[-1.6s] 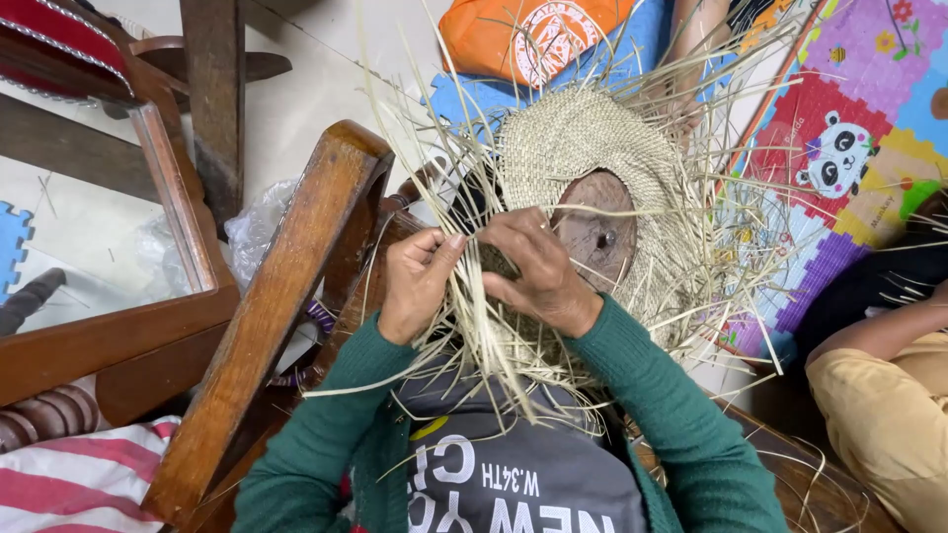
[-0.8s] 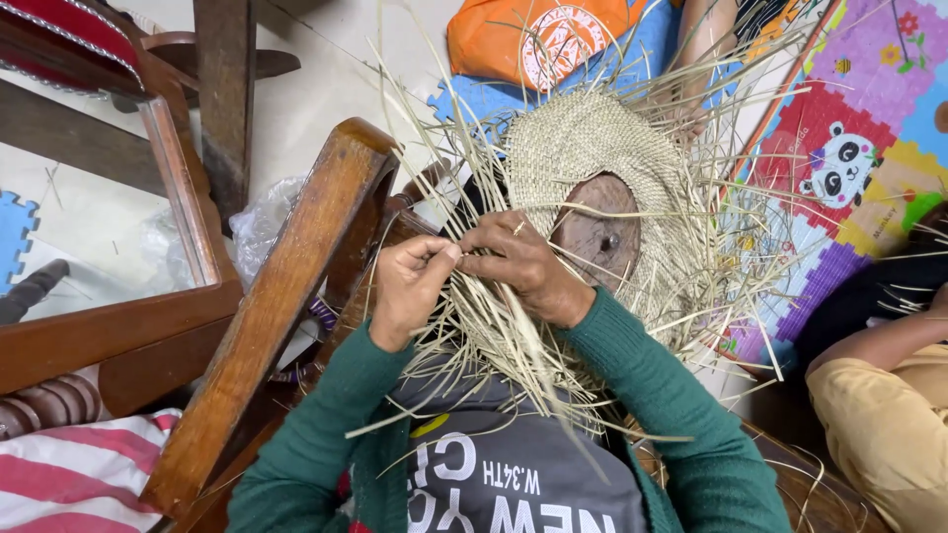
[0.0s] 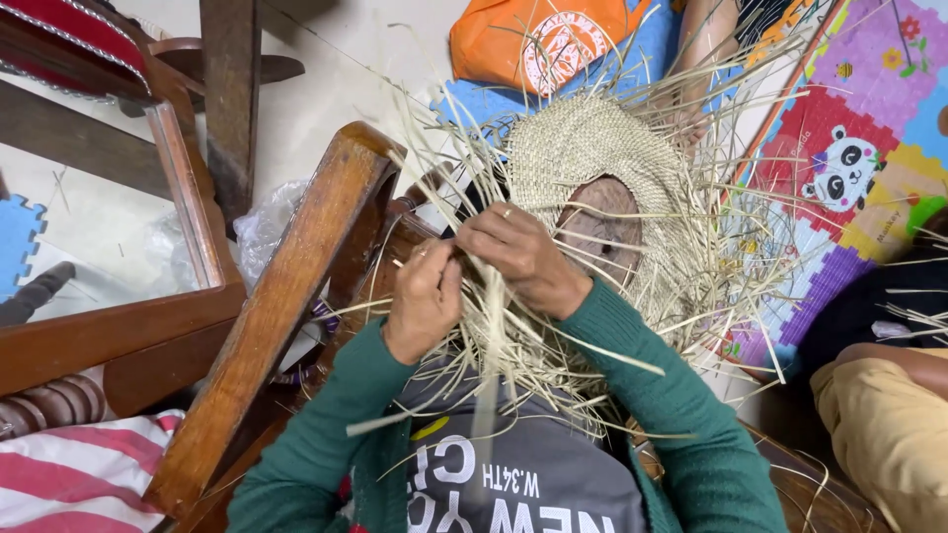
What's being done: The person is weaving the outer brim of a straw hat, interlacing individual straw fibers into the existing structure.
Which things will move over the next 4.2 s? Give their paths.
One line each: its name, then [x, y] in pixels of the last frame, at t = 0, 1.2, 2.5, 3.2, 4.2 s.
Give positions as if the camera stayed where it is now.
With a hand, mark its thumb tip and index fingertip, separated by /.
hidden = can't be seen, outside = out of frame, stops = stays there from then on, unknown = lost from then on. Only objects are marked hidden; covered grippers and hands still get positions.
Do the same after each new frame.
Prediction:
left hand: [450, 262]/[460, 255] [465, 243]/[476, 251] [474, 235]/[473, 239] [465, 224]/[456, 254] [534, 380]/[547, 362]
right hand: [463, 245]/[450, 240] [476, 236]/[479, 233] [481, 234]/[473, 234] [480, 297]/[480, 276] [560, 367]/[555, 362]

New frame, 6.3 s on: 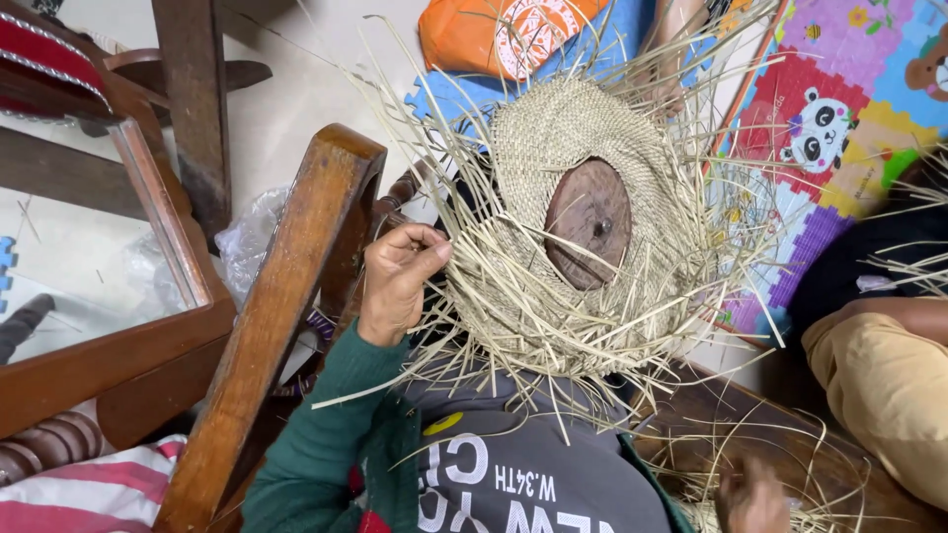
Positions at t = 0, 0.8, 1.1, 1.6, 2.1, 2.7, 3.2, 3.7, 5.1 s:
left hand: [451, 254]/[442, 242] [465, 253]/[456, 254] [462, 223]/[453, 227] [476, 241]/[472, 222] [475, 243]/[467, 228] [513, 241]/[473, 257] [496, 237]/[459, 226] [494, 262]/[505, 196] [435, 246]/[450, 255]
right hand: [735, 446]/[738, 437] [475, 284]/[509, 262] [479, 290]/[490, 283] [473, 291]/[487, 285] [510, 217]/[505, 217] [497, 227]/[495, 226] [503, 216]/[504, 226] [395, 316]/[372, 336] [477, 235]/[475, 230]

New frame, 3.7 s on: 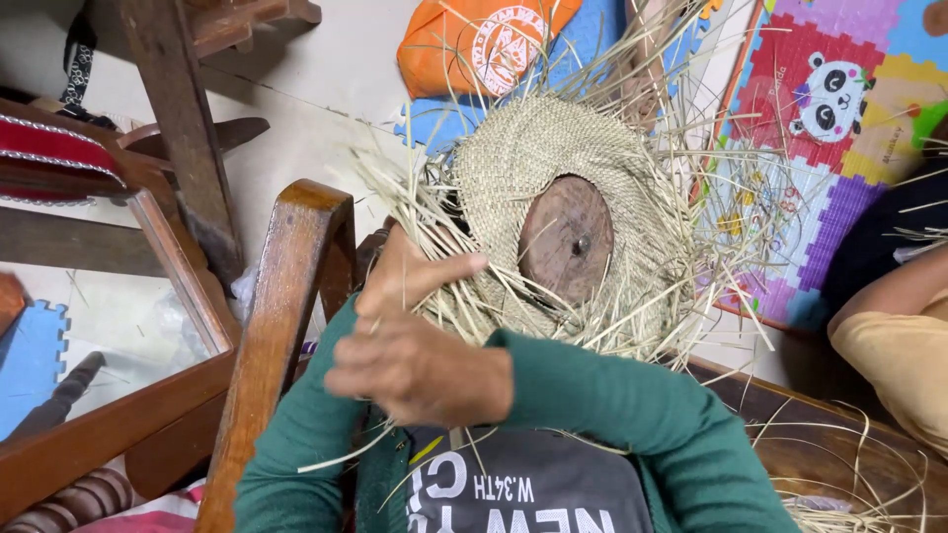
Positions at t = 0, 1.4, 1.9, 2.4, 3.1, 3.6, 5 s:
left hand: [459, 294]/[468, 225] [417, 275]/[432, 283] [415, 280]/[431, 284] [426, 281]/[432, 266] [423, 277]/[432, 275] [432, 270]/[432, 278] [442, 261]/[444, 256]
right hand: [369, 357]/[347, 379] [456, 260]/[451, 257] [431, 283]/[427, 287] [412, 266]/[402, 267] [436, 283]/[435, 283] [434, 265]/[428, 257] [443, 253]/[439, 250]

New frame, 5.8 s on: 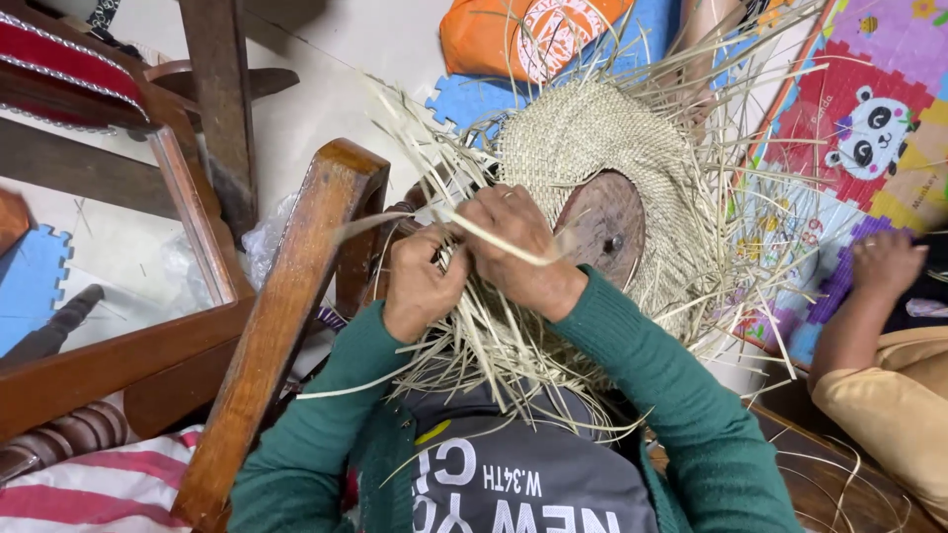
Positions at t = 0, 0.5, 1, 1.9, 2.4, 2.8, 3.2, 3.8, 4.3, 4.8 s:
left hand: [461, 248]/[458, 253] [461, 238]/[462, 235] [465, 249]/[464, 246] [466, 248]/[467, 244] [467, 255]/[464, 259] [463, 247]/[459, 256] [469, 245]/[469, 262] [469, 240]/[477, 242] [469, 237]/[463, 239] [471, 238]/[464, 239]
right hand: [464, 218]/[465, 223] [506, 264]/[505, 231] [473, 247]/[475, 248] [481, 224]/[476, 233] [474, 212]/[467, 211] [470, 245]/[466, 223] [484, 273]/[479, 255] [482, 243]/[475, 248] [480, 244]/[477, 250] [480, 220]/[477, 209]

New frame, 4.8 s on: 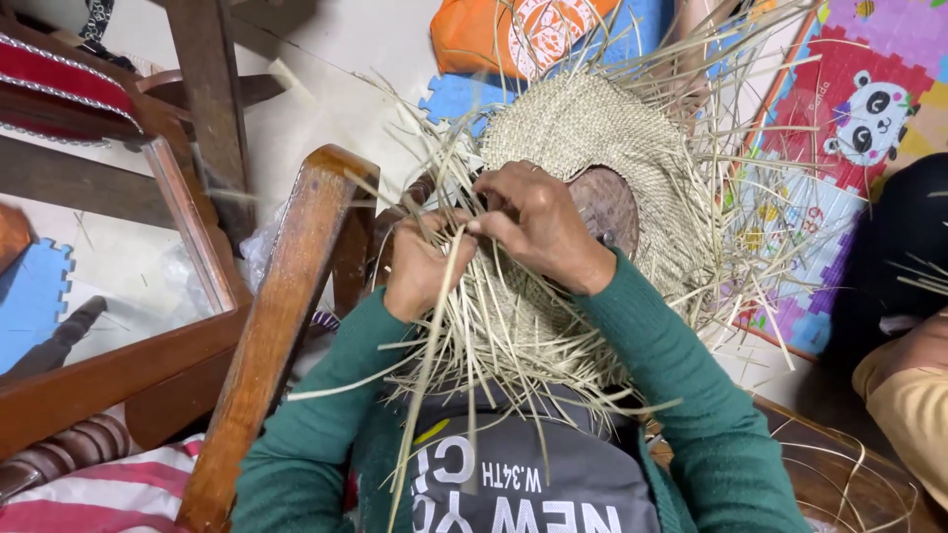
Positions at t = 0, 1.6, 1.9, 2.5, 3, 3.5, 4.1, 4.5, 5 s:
left hand: [469, 234]/[462, 235] [470, 228]/[471, 218] [472, 229]/[476, 234] [476, 226]/[480, 218] [489, 244]/[485, 228] [476, 217]/[460, 211] [487, 233]/[475, 213] [492, 225]/[487, 214] [509, 229]/[467, 193]
right hand: [476, 216]/[473, 205] [487, 223]/[491, 219] [485, 227]/[478, 230] [480, 210]/[488, 206] [477, 220]/[478, 214] [487, 263]/[485, 259] [500, 225]/[495, 215] [490, 245]/[487, 242] [343, 371]/[319, 372]

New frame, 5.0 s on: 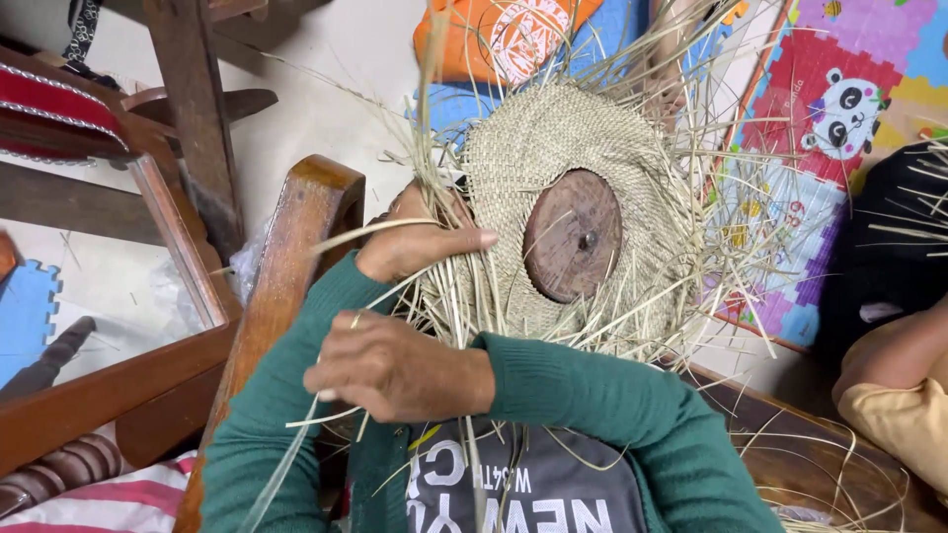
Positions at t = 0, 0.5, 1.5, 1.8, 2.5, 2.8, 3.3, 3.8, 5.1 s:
left hand: [493, 234]/[452, 200] [420, 249]/[425, 257] [420, 257]/[433, 260] [431, 253]/[426, 263] [435, 250]/[442, 259] [431, 243]/[441, 255] [435, 242]/[440, 248] [435, 237]/[440, 251] [446, 235]/[451, 251]
right hand: [331, 380]/[306, 382] [497, 255]/[456, 231] [442, 297]/[421, 267] [445, 265]/[417, 228] [434, 257]/[434, 237] [439, 231]/[445, 234] [429, 229]/[437, 220] [455, 274]/[455, 254] [458, 263]/[455, 248]

